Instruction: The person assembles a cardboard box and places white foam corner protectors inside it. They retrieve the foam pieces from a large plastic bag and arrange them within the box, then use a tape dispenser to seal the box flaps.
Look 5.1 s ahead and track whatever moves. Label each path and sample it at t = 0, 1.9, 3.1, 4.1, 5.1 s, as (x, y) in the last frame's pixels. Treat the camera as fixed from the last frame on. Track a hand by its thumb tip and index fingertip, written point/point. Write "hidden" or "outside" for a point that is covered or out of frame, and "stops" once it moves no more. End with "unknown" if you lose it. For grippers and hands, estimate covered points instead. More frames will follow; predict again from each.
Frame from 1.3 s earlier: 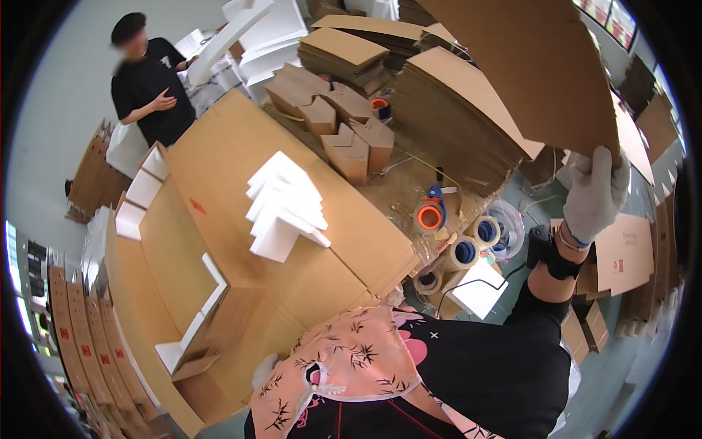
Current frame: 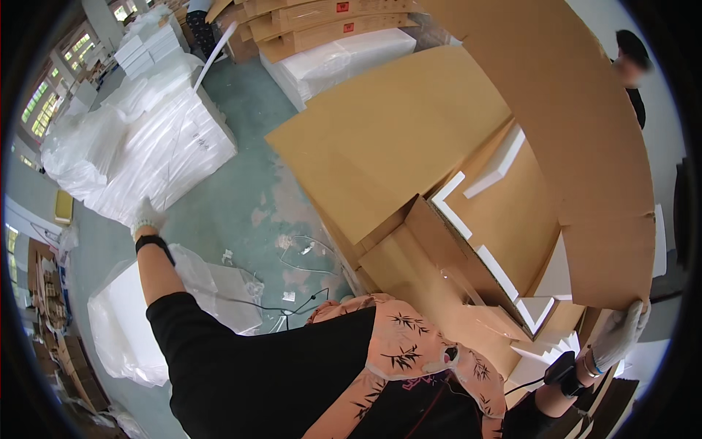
long brown cardboard insert with end tabs: (570, 137) (541, 257) (529, 291) (499, 273) (516, 258)
left hand: (165, 213)/(147, 199) (529, 159)/(522, 134) (494, 190)/(478, 177) (447, 239)/(458, 214) (172, 349)/(162, 336)
right hand: (634, 306)/(642, 293) (568, 338)/(566, 334) (565, 344)/(570, 336) (536, 311)/(536, 309) (252, 330)/(249, 320)

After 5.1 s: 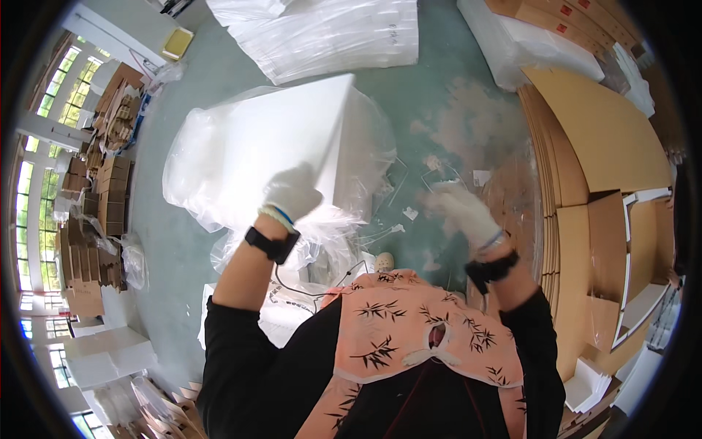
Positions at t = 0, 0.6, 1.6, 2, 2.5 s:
large white foam sheet: (285, 145) (483, 105) (649, 242) (640, 245) (641, 261)
left hand: (311, 193)/(305, 173) (498, 243)/(510, 221) (615, 240)/(616, 231) (612, 221)/(617, 212) (539, 217)/(537, 202)
right hand: (467, 208)/(459, 198) (582, 205)/(573, 190) (620, 298)/(626, 280) (592, 264)/(588, 260) (607, 294)/(603, 287)

